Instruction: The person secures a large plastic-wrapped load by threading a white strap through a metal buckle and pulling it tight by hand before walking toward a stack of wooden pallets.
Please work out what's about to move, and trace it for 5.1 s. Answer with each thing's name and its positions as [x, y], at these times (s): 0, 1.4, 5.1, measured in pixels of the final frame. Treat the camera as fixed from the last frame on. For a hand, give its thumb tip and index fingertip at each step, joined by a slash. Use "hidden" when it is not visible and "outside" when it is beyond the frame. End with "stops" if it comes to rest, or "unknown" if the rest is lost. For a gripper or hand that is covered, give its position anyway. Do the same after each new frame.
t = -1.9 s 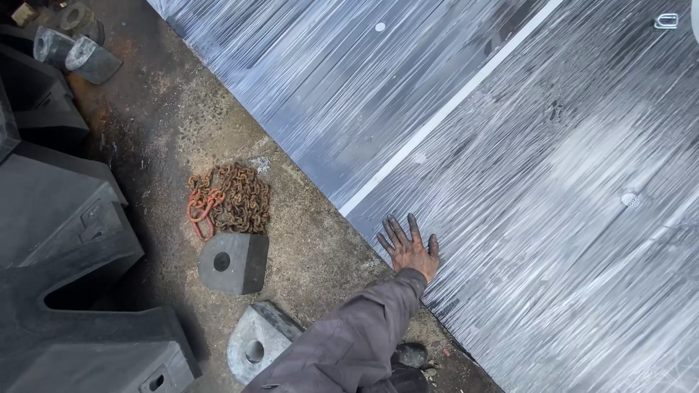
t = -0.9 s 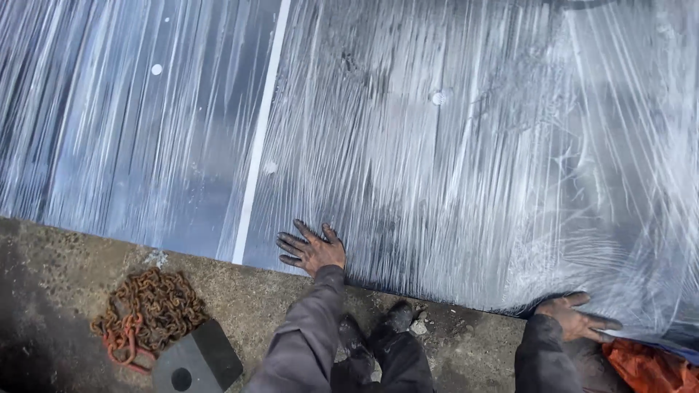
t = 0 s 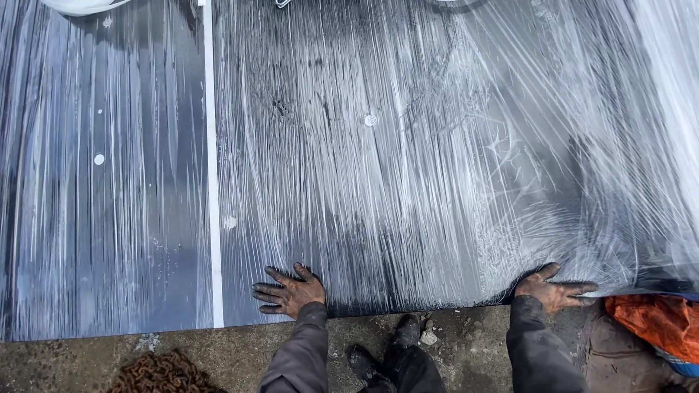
left hand: [297, 262]/[265, 268] [297, 262]/[265, 266] [427, 284]/[417, 260]
right hand: [557, 265]/[594, 285] [562, 270]/[595, 288] outside

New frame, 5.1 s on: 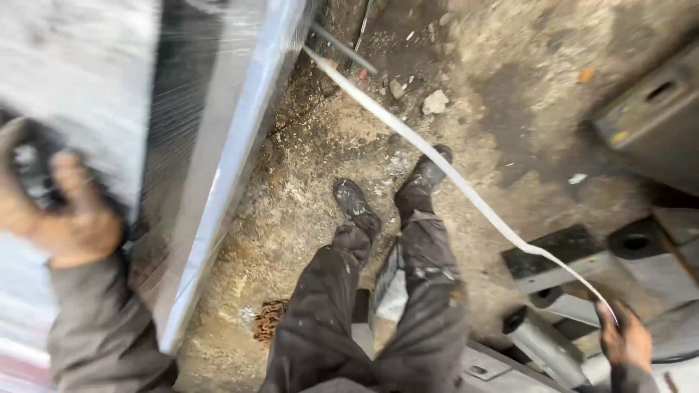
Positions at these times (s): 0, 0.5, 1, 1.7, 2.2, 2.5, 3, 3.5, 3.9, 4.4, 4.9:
white woven strap: [459, 180] outside hidden hidden hidden outside outside outside outside outside outside
left hand: [66, 151]/[27, 127] outside unknown

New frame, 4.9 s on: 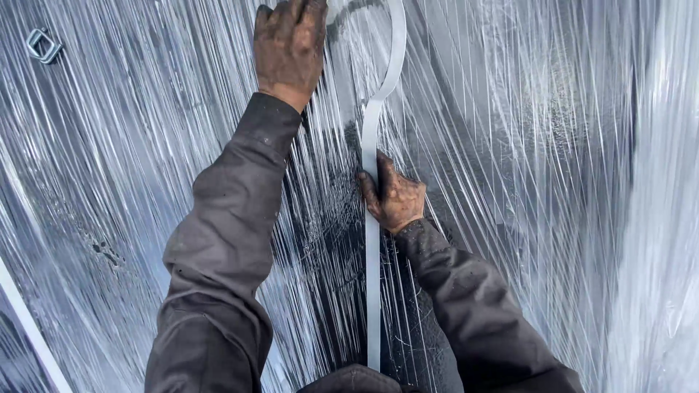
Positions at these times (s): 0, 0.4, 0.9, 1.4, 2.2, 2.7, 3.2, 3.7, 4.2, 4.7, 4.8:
white woven strap: [371, 186] [368, 213] [344, 183] [346, 164] [349, 132] [346, 133] [341, 133] [342, 138] stops
metal wire buckle: [43, 46] [43, 46] [43, 46] [43, 46] hidden hidden outside outside [314, 3] [323, 15] [322, 16]
right hand: [363, 176]/[380, 151] [401, 136]/[386, 124] [321, 46]/[313, 39] [349, 20]/[331, 13] [330, 10]/[324, 20] [324, 15]/[317, 25] [303, 30]/[296, 35] [302, 28]/[297, 26] [314, 22]/[312, 17] [318, 20]/[316, 11] [318, 21]/[316, 11]

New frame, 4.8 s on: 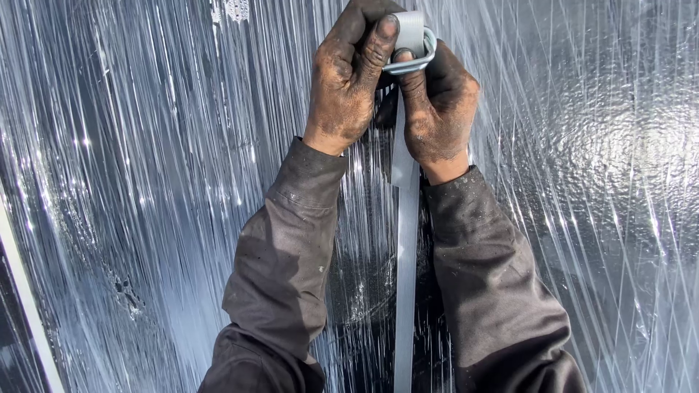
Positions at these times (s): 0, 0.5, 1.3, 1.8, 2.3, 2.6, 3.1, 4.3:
white woven strap: [407, 207] [408, 201] [378, 201] [384, 200] [410, 203] [397, 206] [382, 211] [365, 194]
metal wire buckle: [412, 52] [398, 58] [388, 64] [390, 61] [389, 62] [388, 61] [387, 66] [366, 19]
left hand: [391, 37]/[403, 23] [373, 28]/[383, 7] [368, 28]/[377, 8] [368, 34]/[378, 15] [379, 55]/[381, 32] [371, 55]/[371, 34] [367, 60]/[388, 51] [346, 28]/[343, 12]
right hand: [405, 58]/[401, 44] [387, 69]/[407, 45] [386, 76]/[403, 56] [391, 68]/[402, 49] [395, 66]/[410, 57] [394, 64]/[412, 53] [387, 77]/[408, 53] [364, 95]/[360, 58]

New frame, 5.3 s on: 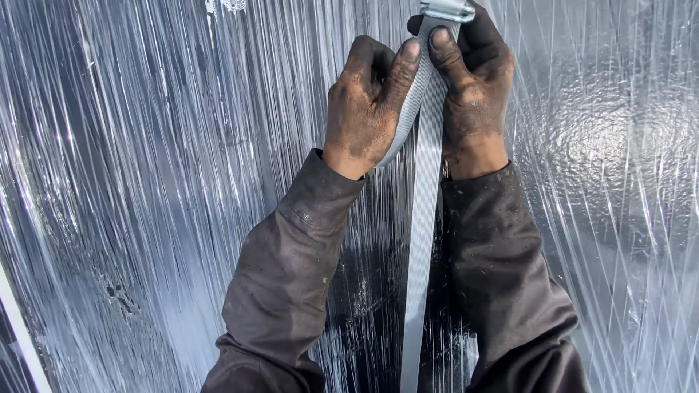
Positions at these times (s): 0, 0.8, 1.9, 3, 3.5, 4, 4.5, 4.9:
white woven strap: [425, 196] [442, 194] [415, 209] [400, 178] [426, 208] [411, 203] [394, 201] [409, 201]
metal wire buckle: [448, 10] outside [473, 35] [445, 40] [435, 45] [440, 44] [412, 64] [416, 64]
left hand: [412, 59]/[395, 72] [457, 78]/[455, 83] [450, 130]/[448, 127] [405, 151]/[405, 134] [409, 153]/[391, 139] [406, 112]/[406, 110] [405, 101]/[408, 92] [403, 108]/[412, 106]
right hand: [431, 39]/[439, 5] [543, 27]/outside [502, 26]/[489, 2] [467, 25]/[458, 34] [458, 33]/[448, 30] [480, 32]/[448, 29] [445, 73]/[414, 21] [434, 76]/[401, 30]

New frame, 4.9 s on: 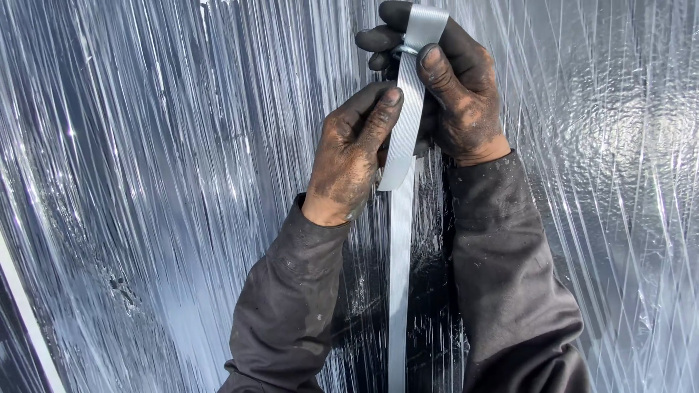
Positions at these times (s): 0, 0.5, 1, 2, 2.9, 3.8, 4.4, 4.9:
white woven strap: [402, 196] [388, 203] [373, 209] [340, 227] [293, 260] [290, 257] [295, 291] [323, 262]
metal wire buckle: [406, 50] [375, 74] [354, 79] [261, 74] [363, 120] [394, 151] [409, 132] [417, 119]
left hand: [394, 98]/[406, 96] [386, 97]/[402, 110] [310, 87]/[372, 109] [235, 105]/[281, 105] [330, 131]/[371, 133] [347, 171]/[384, 182] [371, 163]/[397, 176] [370, 137]/[429, 131]
right hand: [425, 62]/[390, 13] [402, 77]/[367, 32] [389, 115]/[367, 43] [373, 281]/[381, 270] [389, 195]/[364, 68] [409, 192]/[412, 109] [425, 178]/[438, 102] [441, 150]/[449, 129]

